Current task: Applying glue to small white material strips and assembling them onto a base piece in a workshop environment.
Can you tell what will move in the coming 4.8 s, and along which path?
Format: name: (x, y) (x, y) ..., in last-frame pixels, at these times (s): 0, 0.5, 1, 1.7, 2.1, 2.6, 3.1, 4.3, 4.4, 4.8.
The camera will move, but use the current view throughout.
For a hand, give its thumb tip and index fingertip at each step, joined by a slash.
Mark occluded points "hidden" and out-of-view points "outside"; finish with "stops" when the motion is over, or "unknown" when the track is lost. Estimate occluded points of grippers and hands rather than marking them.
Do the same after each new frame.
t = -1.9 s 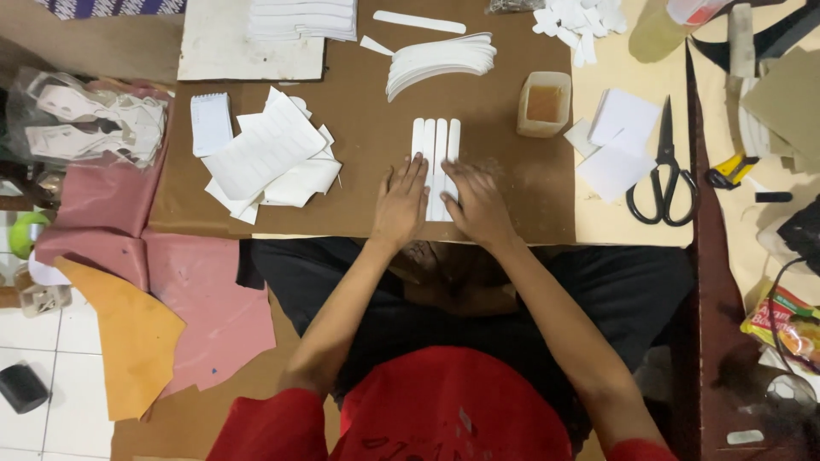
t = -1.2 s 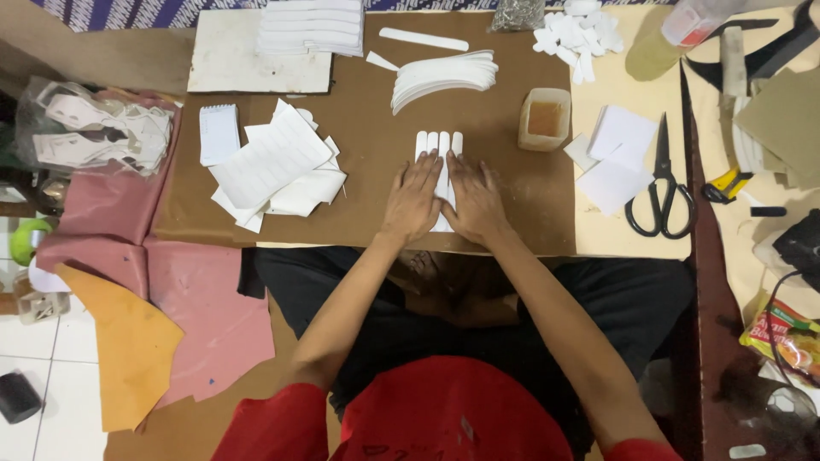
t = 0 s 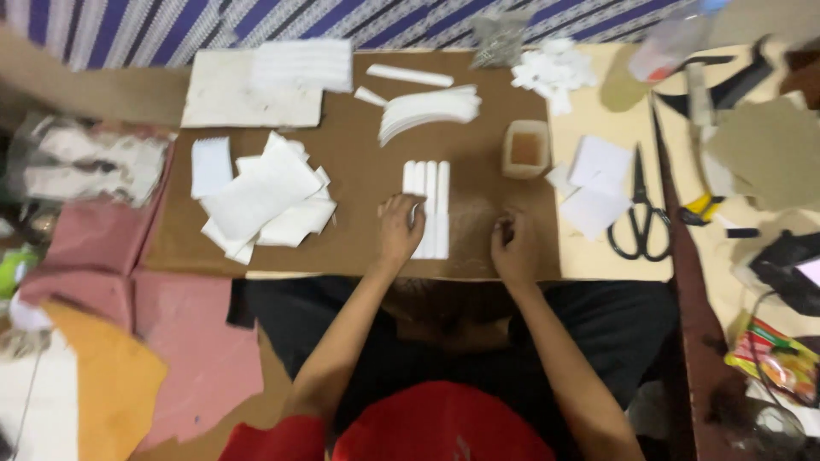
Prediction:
thin white square sheet: (593, 210) (594, 193) (530, 185) (486, 230) (486, 226) stops
left hand: (420, 210)/(426, 202) (475, 205)/(468, 227) (461, 198)/(494, 213) (485, 224)/(476, 202) (474, 237)/(463, 198) (510, 253)/(508, 215) (521, 288)/(510, 246) (501, 292)/(507, 255) (502, 294)/(507, 258) (507, 297)/(510, 255)
right hand: (498, 226)/(503, 218) (564, 203)/(621, 182) (541, 214)/(541, 214) (505, 152)/(521, 139) (539, 136)/(539, 134) (542, 152)/(545, 150) (482, 211)/(476, 200) (482, 241)/(468, 234) (481, 254)/(468, 242) (479, 231)/(472, 219)

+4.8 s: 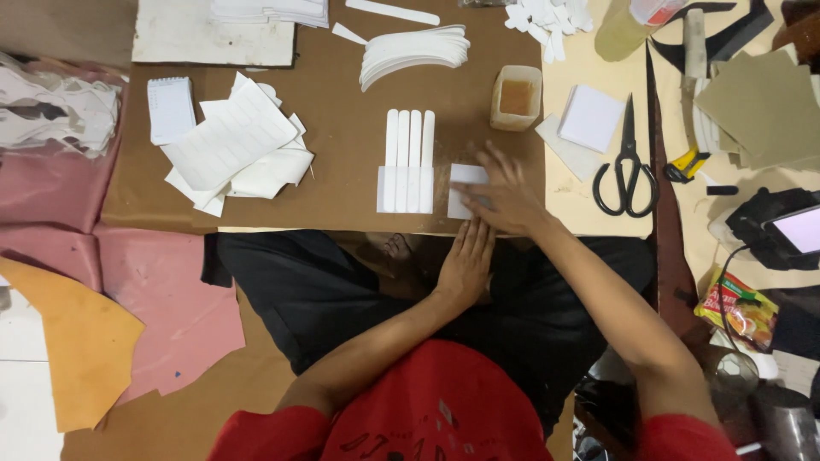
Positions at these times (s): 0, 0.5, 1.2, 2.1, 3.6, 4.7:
left hand: (488, 269)/(493, 226) (490, 268)/(493, 219) (489, 263)/(490, 218) (474, 166)/(473, 161) (472, 171)/(471, 163) (461, 155)/(467, 147)
right hand: (462, 202)/(455, 189) (476, 177)/(474, 169) (528, 92)/(527, 93) (504, 190)/(492, 175) (498, 237)/(492, 221) (531, 121)/(534, 126)

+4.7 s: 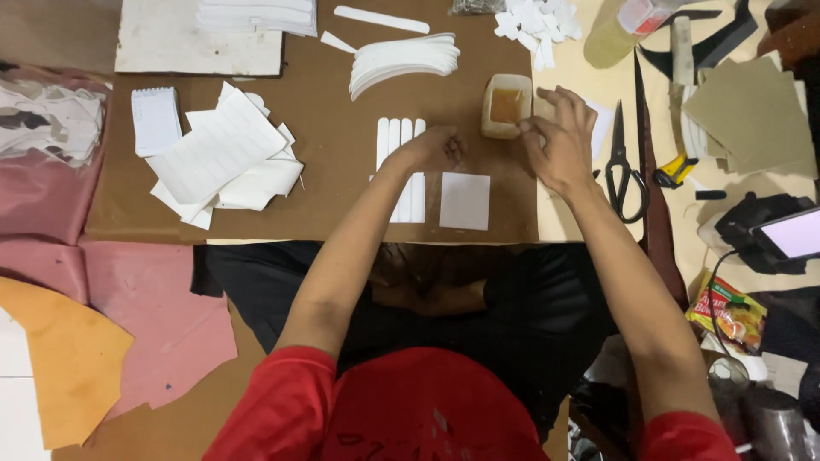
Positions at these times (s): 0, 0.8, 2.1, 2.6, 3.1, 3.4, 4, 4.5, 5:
thin white square sheet: (465, 201) (465, 201) (465, 201) (465, 201) (467, 194) (473, 194) (460, 202) (452, 201) (417, 167)
left hand: (453, 161)/(460, 153) (453, 174)/(461, 154) (453, 165)/(460, 155) (456, 167)/(455, 164) (464, 173)/(455, 173) (450, 163)/(456, 166) (429, 176)/(439, 179) (411, 168)/(426, 174) (393, 172)/(388, 164)
right hand: (523, 127)/(526, 132) (480, 198)/(466, 189) (463, 234)/(462, 206) (514, 220)/(522, 191) (506, 232)/(513, 208) (497, 230)/(509, 209) (486, 230)/(489, 221) (480, 220)/(494, 207) (452, 187)/(483, 144)

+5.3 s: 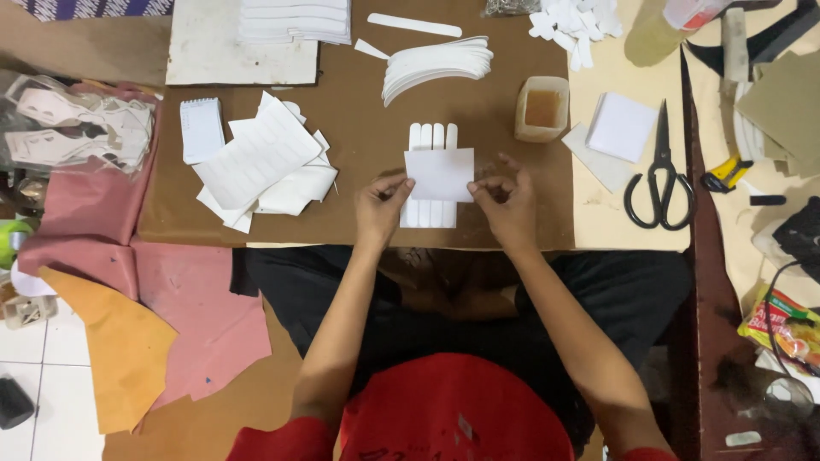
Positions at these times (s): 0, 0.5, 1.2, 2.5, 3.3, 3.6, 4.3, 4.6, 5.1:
set of four white strips joined with backing: (430, 175) (430, 175) (430, 175) (430, 175) (430, 175) (430, 175) (430, 175) (431, 164) (439, 158)
thin white square sheet: (439, 174) (431, 153) (428, 148) (430, 140) (432, 142) (432, 142) (432, 142) (433, 136) (440, 126)
left hand: (415, 185)/(408, 178) (404, 158)/(392, 151) (399, 149)/(384, 143) (444, 161)/(446, 137) (447, 149)/(436, 121) (434, 147)/(437, 123) (431, 143)/(423, 105) (435, 142)/(423, 108) (438, 121)/(438, 102)
right hand: (471, 188)/(499, 161) (460, 158)/(485, 143) (458, 152)/(479, 141) (455, 152)/(481, 129) (455, 149)/(480, 128) (429, 145)/(427, 113) (464, 152)/(476, 119) (492, 167)/(516, 134) (503, 162)/(522, 132)

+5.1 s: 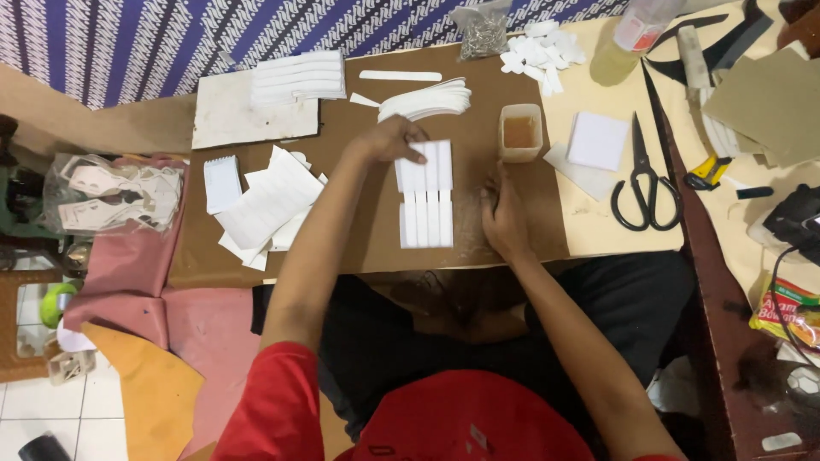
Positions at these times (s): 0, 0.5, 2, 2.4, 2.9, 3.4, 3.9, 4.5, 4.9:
set of four white strips joined with backing: (425, 195) (426, 173) (422, 186) (421, 184) (420, 184) (424, 184) (427, 183) (397, 170) (379, 157)
left hand: (425, 163)/(424, 147) (429, 217)/(434, 211) (413, 211)/(424, 199) (434, 222)/(435, 212) (434, 225)/(437, 212) (413, 185)/(389, 184) (421, 173)/(405, 170) (382, 178)/(387, 166) (391, 172)/(365, 159)
right hand: (485, 193)/(499, 164) (482, 194)/(498, 166) (462, 214)/(464, 189) (445, 217)/(464, 170) (446, 212)/(468, 166) (475, 205)/(495, 173) (479, 205)/(496, 176) stops

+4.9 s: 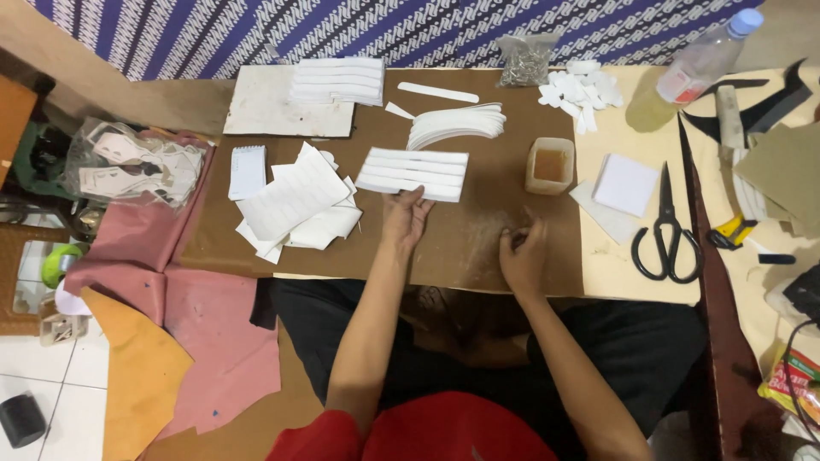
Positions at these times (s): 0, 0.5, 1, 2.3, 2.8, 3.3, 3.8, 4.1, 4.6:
set of four white strips joined with backing: (413, 173) (360, 110) (333, 74) (357, 78) stops
left hand: (422, 189)/(398, 173) (371, 119)/(345, 108) (340, 88)/(333, 90) (549, 198)/(536, 145) (553, 201)/(538, 148) (546, 199)/(537, 147) (546, 199)/(537, 149) (538, 203)/(538, 154) (547, 201)/(545, 155)
right hand: (508, 234)/(526, 210) (509, 231)/(526, 220) (508, 235)/(526, 215) (572, 191)/(579, 159) (579, 211)/(586, 183) (562, 201)/(563, 197) (577, 209)/(576, 188) (557, 198)/(566, 179) (562, 206)/(566, 194)

